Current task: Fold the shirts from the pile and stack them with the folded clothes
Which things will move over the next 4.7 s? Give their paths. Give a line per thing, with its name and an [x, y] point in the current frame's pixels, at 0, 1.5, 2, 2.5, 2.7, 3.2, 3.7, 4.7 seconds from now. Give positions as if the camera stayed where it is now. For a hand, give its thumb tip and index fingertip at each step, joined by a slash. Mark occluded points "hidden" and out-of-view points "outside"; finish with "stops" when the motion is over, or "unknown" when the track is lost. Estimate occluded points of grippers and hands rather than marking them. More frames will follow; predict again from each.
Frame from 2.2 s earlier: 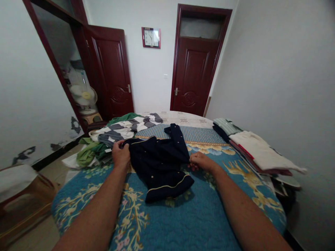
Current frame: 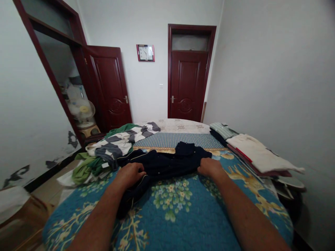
navy pajama shirt with yellow piping: [161, 165] [161, 171] [161, 170] [161, 171] [164, 170] [168, 166] [166, 166] [171, 162]
left hand: [143, 173]/[143, 173] [136, 166]/[131, 159] [133, 161]/[133, 162] [135, 163]/[135, 162] [135, 162]/[136, 158] [139, 163]/[134, 157] [139, 165]/[137, 159] [137, 173]/[139, 166]
right hand: [200, 169]/[202, 167] [198, 162]/[198, 152] [202, 159]/[200, 155] [203, 154]/[201, 155] [209, 149]/[206, 147] [202, 155]/[200, 152] [200, 163]/[202, 167] [203, 153]/[203, 144]

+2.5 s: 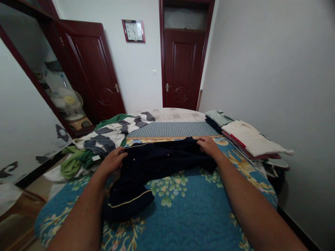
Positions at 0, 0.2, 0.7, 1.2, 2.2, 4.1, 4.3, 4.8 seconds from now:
navy pajama shirt with yellow piping: [156, 160] [159, 159] [163, 155] [161, 156] [166, 152] [163, 143] [164, 146] [169, 149]
left hand: [128, 154]/[128, 153] [127, 153]/[128, 150] [132, 154]/[127, 148] [132, 156]/[130, 150] [129, 164]/[132, 157] unknown
right hand: [198, 142]/[196, 143] [204, 137]/[201, 135] [196, 143]/[195, 140] [194, 150]/[196, 155] [197, 141]/[197, 132] [209, 132]/[208, 131] [210, 134]/[210, 135] [208, 139]/[207, 139]

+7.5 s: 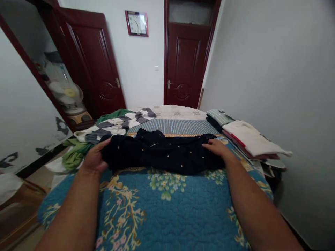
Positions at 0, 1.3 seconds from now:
right hand: [203, 145]/[207, 148] [202, 144]/[201, 143]

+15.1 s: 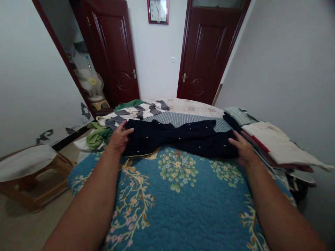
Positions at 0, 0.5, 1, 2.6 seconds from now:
left hand: [134, 130]/[129, 120] [137, 134]/[130, 123] [129, 131]/[126, 121] [136, 130]/[133, 134]
right hand: [228, 138]/[231, 130] [224, 145]/[226, 137] [243, 136]/[242, 131] unknown

